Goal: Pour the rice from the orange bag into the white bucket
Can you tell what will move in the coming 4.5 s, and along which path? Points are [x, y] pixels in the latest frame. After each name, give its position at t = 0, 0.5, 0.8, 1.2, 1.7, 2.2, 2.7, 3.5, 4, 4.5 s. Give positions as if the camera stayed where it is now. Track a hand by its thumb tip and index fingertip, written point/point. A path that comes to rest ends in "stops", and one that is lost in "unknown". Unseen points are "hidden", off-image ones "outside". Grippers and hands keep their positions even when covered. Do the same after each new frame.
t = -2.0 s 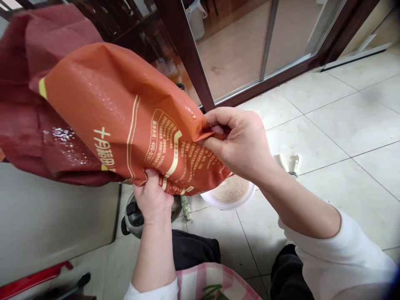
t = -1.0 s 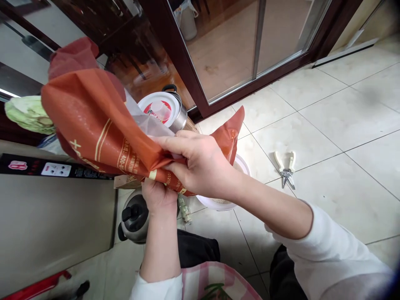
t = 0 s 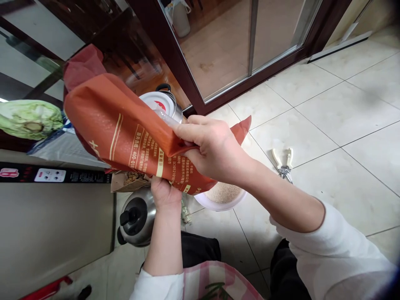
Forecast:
orange rice bag: [128, 129] [110, 134] [113, 137] [103, 140] [92, 148] [100, 152] [104, 141] [92, 131] [96, 140] [98, 133]
left hand: [158, 157]/[163, 150] [187, 186]/[172, 161] [184, 164]/[168, 155] [165, 160]/[149, 158] [158, 161]/[155, 158] [156, 160]/[159, 155] [162, 161]/[150, 156] [161, 175]/[144, 159] [160, 172]/[145, 155] [162, 171]/[144, 155]
right hand: [193, 145]/[178, 151] [187, 146]/[177, 154] [189, 146]/[178, 156] [193, 137]/[157, 129] [185, 143]/[142, 124] [216, 164]/[201, 140] [212, 156]/[208, 149] [220, 150]/[221, 147] [201, 156]/[207, 153] [200, 161]/[205, 157]

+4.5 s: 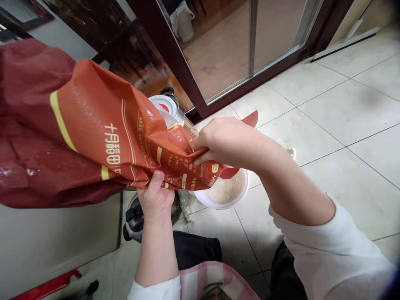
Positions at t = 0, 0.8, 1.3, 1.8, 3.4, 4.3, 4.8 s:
orange rice bag: [109, 133] [123, 131] [112, 136] [96, 130] [167, 134] [133, 122] [154, 120]
left hand: [164, 167]/[148, 153] [162, 162]/[152, 157] [156, 162]/[145, 157] [132, 178]/[141, 153] [137, 172]/[136, 157] [65, 173]/[70, 162] [187, 166]/[180, 156]

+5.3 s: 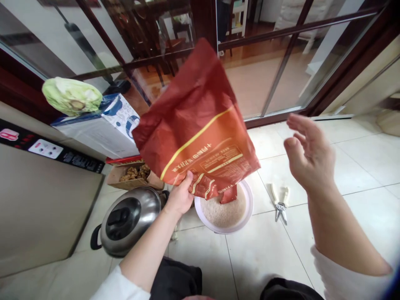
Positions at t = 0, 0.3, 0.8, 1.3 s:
orange rice bag: [197, 133] [182, 140] [157, 157] [162, 159]
left hand: [191, 171]/[194, 167] [185, 172]/[188, 166] [166, 184]/[173, 174] [161, 185]/[167, 172]
right hand: [277, 143]/[283, 122] [245, 182]/[252, 160] [244, 172]/[249, 163] [261, 177]/[268, 169]

